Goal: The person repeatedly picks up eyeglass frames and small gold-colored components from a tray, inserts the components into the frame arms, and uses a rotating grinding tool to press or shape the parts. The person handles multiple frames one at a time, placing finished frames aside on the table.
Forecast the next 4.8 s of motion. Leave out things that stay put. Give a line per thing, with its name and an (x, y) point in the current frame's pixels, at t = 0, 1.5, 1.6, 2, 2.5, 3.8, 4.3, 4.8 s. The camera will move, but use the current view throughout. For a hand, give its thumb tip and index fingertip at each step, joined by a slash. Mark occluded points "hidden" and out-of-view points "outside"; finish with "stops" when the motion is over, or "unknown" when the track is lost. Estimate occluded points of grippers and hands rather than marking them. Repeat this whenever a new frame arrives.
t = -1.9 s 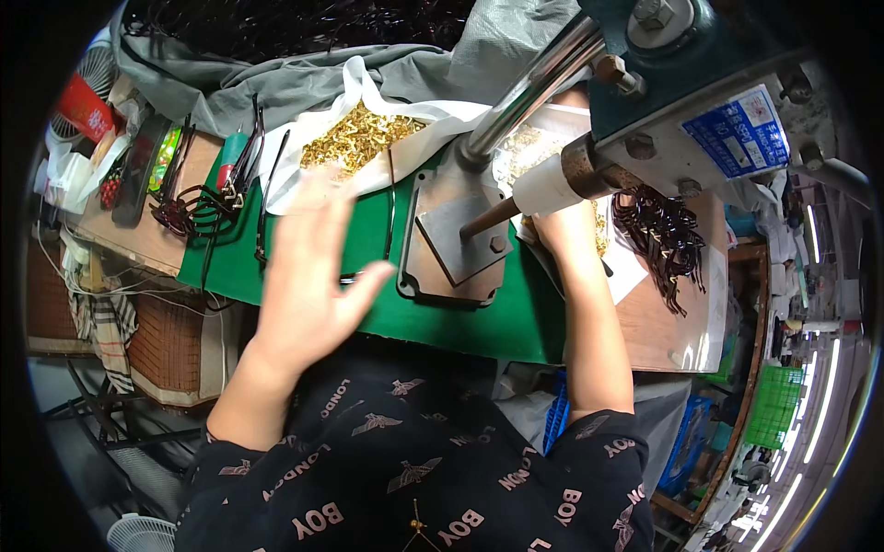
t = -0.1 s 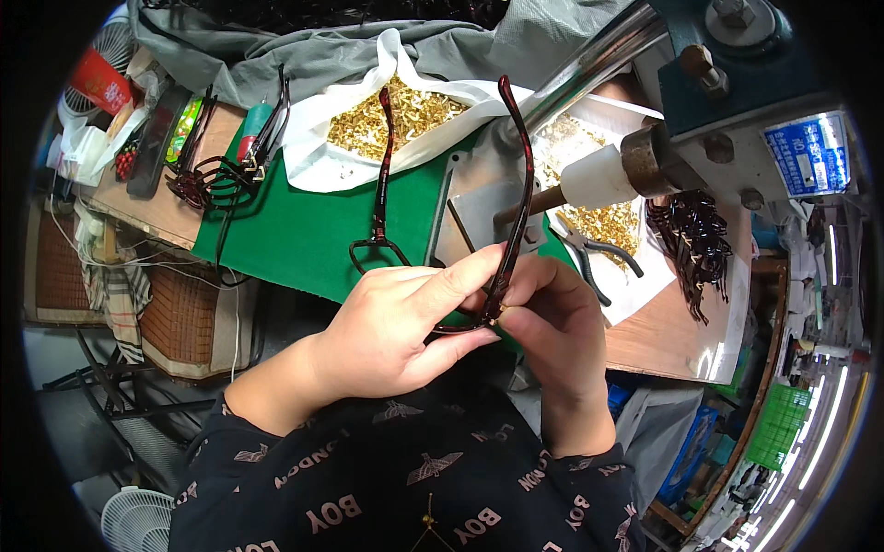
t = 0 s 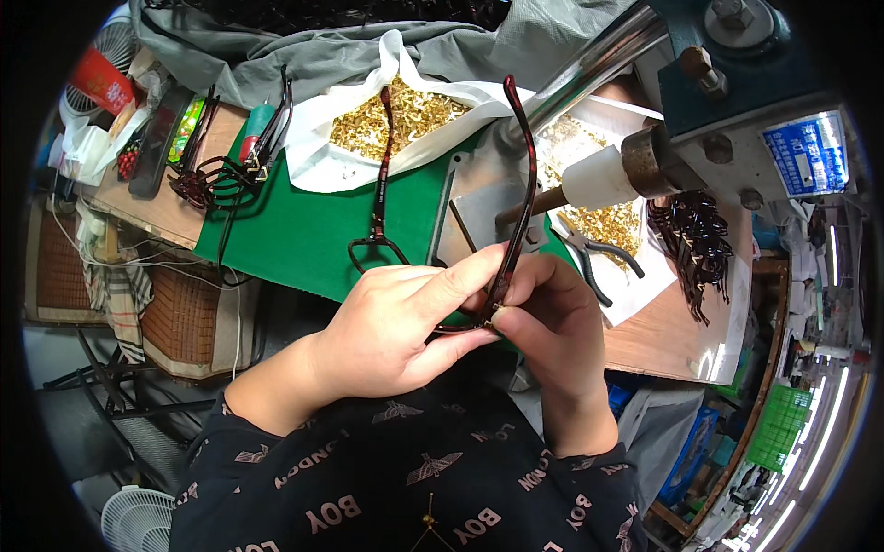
dark red eyeglass frame: (435, 310) (438, 252) (276, 298) hidden hidden hidden hidden hidden
black-handled pliers: (588, 254) (588, 254) (588, 254) (588, 254) (588, 254) (588, 254) (599, 259) (658, 297)
left hand: (475, 337)/(498, 243) (552, 260)/(495, 125) (388, 261)/(323, 165) (255, 183)/(245, 134) unknown

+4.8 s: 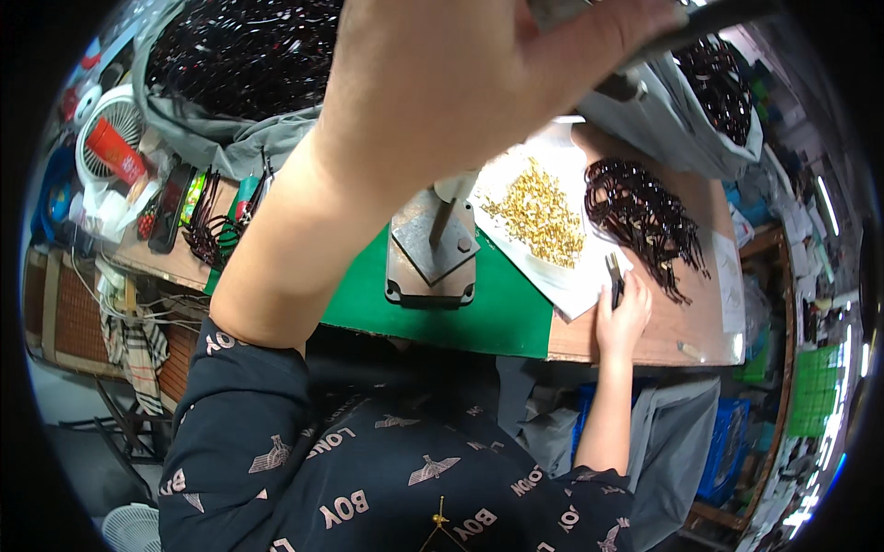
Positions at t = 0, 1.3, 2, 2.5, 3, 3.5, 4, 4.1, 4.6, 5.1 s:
large bundle of eyeglass frames: (644, 217) (644, 217) (644, 217) (640, 218) (643, 207) (734, 383) (648, 412) (647, 403) hidden hidden
press lever with red knob: (704, 21) (750, 29) stops
right hand: (607, 287)/(629, 272) (605, 263)/(611, 254) (576, 191)/(606, 175) (687, 234)/(692, 247) (636, 209)/(630, 207) (709, 408)/(713, 401) (628, 424)/(621, 435) (614, 412)/(611, 423) (708, 440)/(724, 414) unknown

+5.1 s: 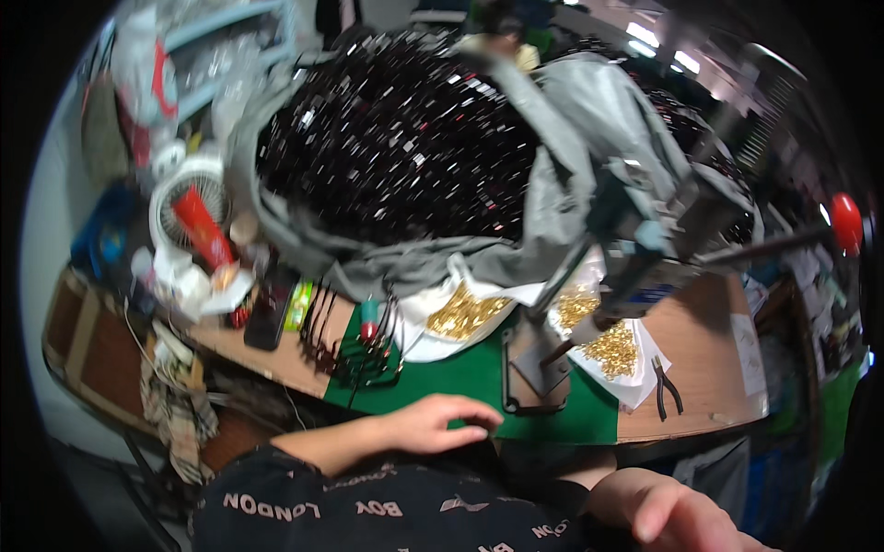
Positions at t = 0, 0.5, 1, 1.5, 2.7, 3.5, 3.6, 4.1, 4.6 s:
dark red eyeglass frame: hidden hidden hidden hidden (363, 386) (465, 393) (466, 391) (465, 388) (485, 375)
left hand: (481, 438)/(500, 420) (342, 352)/(333, 315) (350, 370)/(346, 313) (406, 193)/(406, 182) (338, 272)/(338, 248) (489, 408)/(474, 344) (494, 407)/(488, 358) (492, 396)/(487, 349) (494, 383)/(495, 341)

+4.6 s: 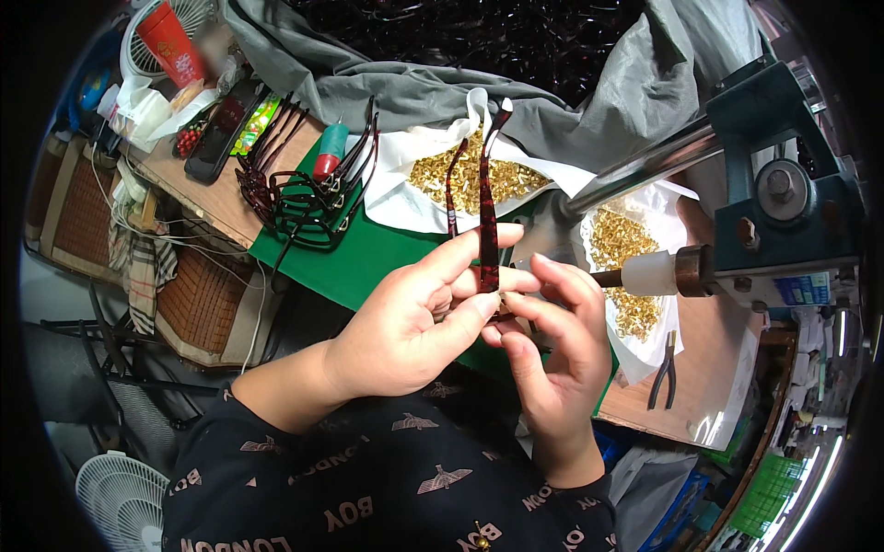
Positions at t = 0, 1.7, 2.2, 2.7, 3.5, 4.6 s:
dark red eyeglass frame: (481, 283) (652, 259) (469, 272) (434, 300) (439, 341) (471, 350)
left hand: (489, 305)/(514, 234) (676, 315)/(681, 221) (433, 183)/(479, 145) (436, 265)/(434, 192) (476, 379)/(512, 317) (504, 384)/(538, 316)

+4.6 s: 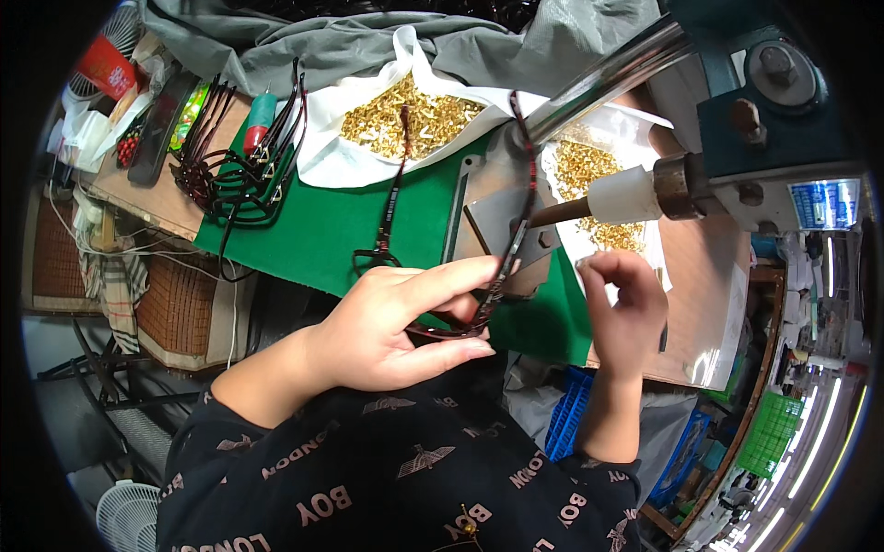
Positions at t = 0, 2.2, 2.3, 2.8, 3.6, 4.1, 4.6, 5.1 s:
dark red eyeglass frame: (421, 310) (427, 302) (367, 313) (264, 197) hidden hidden hidden hidden
dark red eyeglass frame: hidden hidden hidden hidden hidden hidden (226, 147) (171, 245)
small stack of eyeglass frames: (232, 186) (232, 186) (232, 186) (214, 191) (557, 468) (702, 278) (695, 287) (695, 287)
left hand: (469, 346)/(497, 262) (513, 307)/(500, 174) (476, 312)/(450, 186) (276, 224)/(269, 160) (388, 30)/(406, 9) outside (139, 68)/(169, 42) (148, 274)/(169, 117)

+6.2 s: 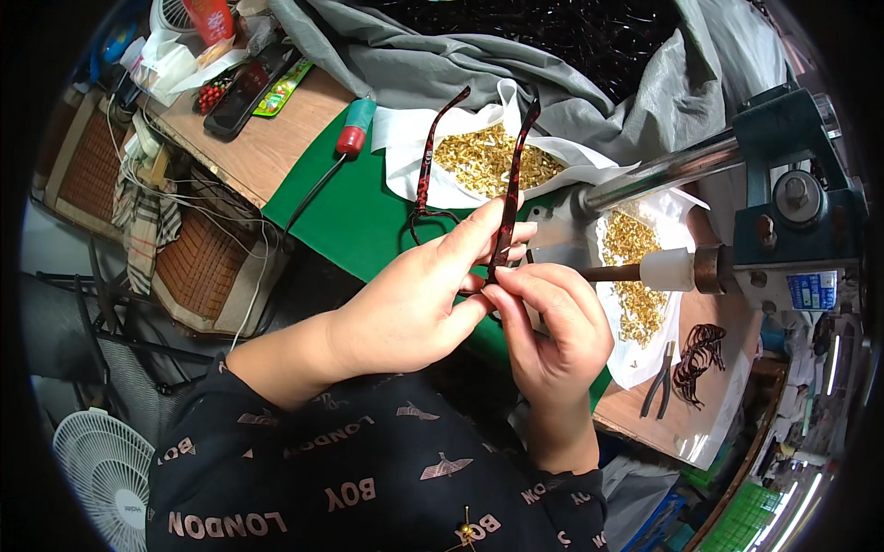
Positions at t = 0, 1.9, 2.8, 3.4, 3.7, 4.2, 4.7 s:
dark red eyeglass frame: (463, 255) (602, 264) (413, 272) (496, 310) (501, 311) (477, 309) (494, 299)
small gold component: hidden hidden (624, 305) (567, 328) (555, 347) (556, 332) hidden
left hand: (481, 299)/(513, 192) (601, 217)/(635, 213) (459, 320)/(485, 284) (540, 342)/(550, 332) (532, 351)/(545, 339) (507, 349)/(563, 281) (536, 333)/(567, 289)

